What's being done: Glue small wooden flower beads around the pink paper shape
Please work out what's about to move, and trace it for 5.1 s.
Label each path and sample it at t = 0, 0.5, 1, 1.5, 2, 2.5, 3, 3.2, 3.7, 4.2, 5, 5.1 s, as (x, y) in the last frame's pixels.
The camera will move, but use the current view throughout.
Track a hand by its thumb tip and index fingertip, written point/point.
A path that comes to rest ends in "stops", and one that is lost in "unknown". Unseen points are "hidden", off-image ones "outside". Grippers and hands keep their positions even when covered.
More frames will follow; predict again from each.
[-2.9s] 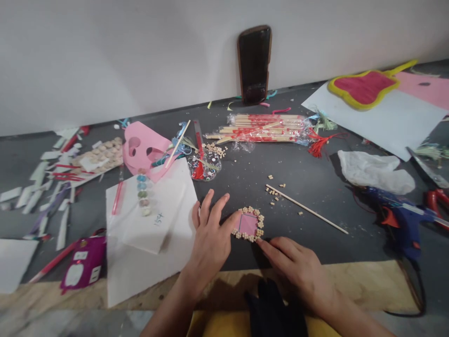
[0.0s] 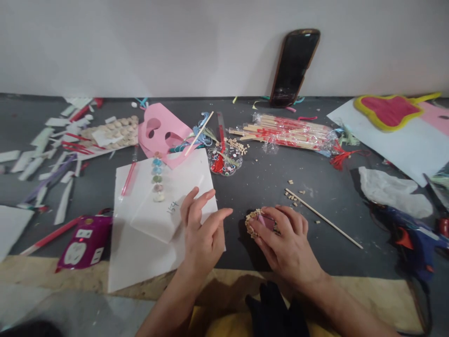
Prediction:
left hand: (216, 215)/(231, 212) (235, 220)/(245, 214) (254, 227)/(255, 214) (261, 227)/(259, 214) (259, 226)/(259, 213) (259, 225)/(259, 214) (260, 225)/(259, 213) (260, 224)/(259, 213) (259, 224)/(259, 214) (259, 224)/(259, 214) (248, 218)/(259, 213) (247, 218)/(259, 214)
right hand: (260, 234)/(250, 221) (289, 243)/(276, 230) (311, 264)/(299, 251) (305, 265)/(294, 251) (283, 265)/(274, 248) stops

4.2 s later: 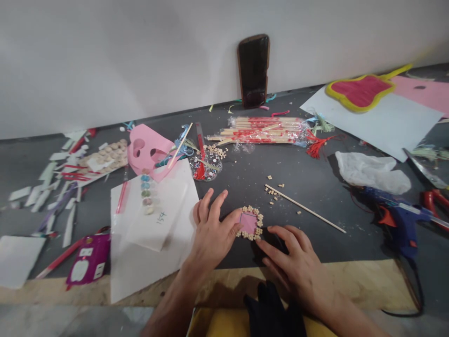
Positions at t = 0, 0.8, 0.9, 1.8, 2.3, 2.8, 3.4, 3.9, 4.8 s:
left hand: (240, 221)/(240, 211) (229, 217)/(241, 211) (229, 217)/(241, 211) (226, 217)/(240, 210) (224, 218)/(241, 211) (217, 220)/(240, 209) (216, 221)/(240, 209) (218, 220)/(240, 209) (227, 235)/(237, 229)

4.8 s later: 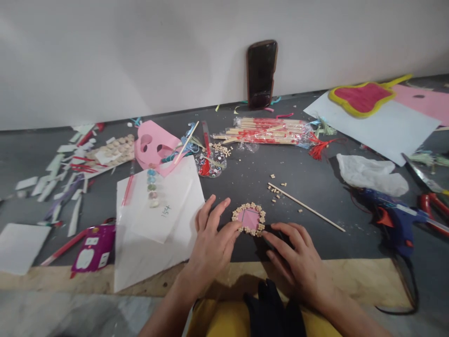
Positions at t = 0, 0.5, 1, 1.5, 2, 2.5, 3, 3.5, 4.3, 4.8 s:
small wooden flower bead: hidden hidden hidden hidden hidden (245, 233) (287, 218) (293, 223) stops
right hand: (272, 250)/(263, 234) (261, 237)/(256, 225) (249, 229)/(246, 221) (250, 229)/(244, 224) (250, 231)/(244, 225) (250, 233)/(244, 229) (291, 221)/(289, 217) (295, 225)/(295, 220) stops

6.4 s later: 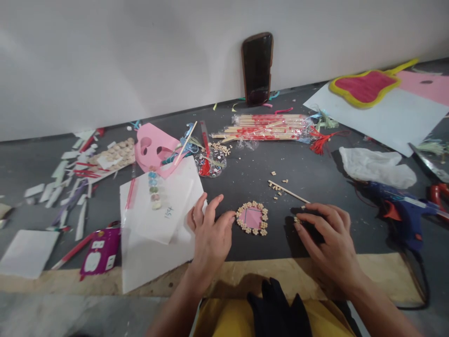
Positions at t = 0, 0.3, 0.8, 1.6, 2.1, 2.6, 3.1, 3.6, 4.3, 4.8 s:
small wooden flower bead: (296, 220) (296, 220) (296, 220) (298, 218) (284, 226) (278, 235) (278, 235) (279, 222) (271, 209) (271, 209)
left hand: (228, 217)/(235, 215) (228, 217)/(235, 215) (228, 215)/(237, 209) (228, 217)/(237, 209) (250, 240)/(256, 237) (252, 247)/(261, 241) (261, 250)/(264, 234) stops
right hand: (300, 223)/(298, 217) (300, 223)/(298, 217) (299, 223)/(298, 217) (303, 223)/(301, 216) (289, 230)/(283, 224) (283, 238)/(277, 233) (282, 238)/(276, 233) (284, 226)/(277, 221) (275, 211)/(269, 209) (274, 210)/(269, 208)

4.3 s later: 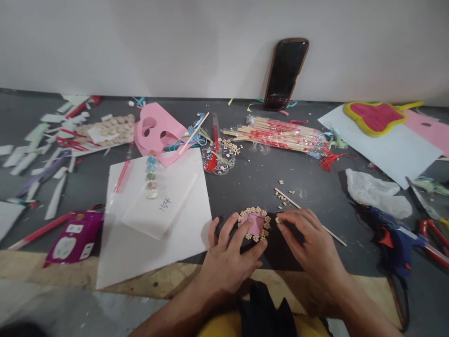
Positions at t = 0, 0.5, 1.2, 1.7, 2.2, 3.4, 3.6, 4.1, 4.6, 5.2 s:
small wooden flower bead: (279, 220) (278, 219) (275, 219) (275, 224) (273, 229) (277, 222) (273, 219) (273, 218) stops
right hand: (282, 223)/(277, 220) (282, 222)/(276, 218) (280, 222)/(273, 218) (279, 227)/(273, 223) (278, 232)/(271, 229) (281, 225)/(274, 220) (278, 222)/(271, 218) (277, 221)/(271, 217) (278, 217)/(271, 213) (276, 216)/(270, 211)

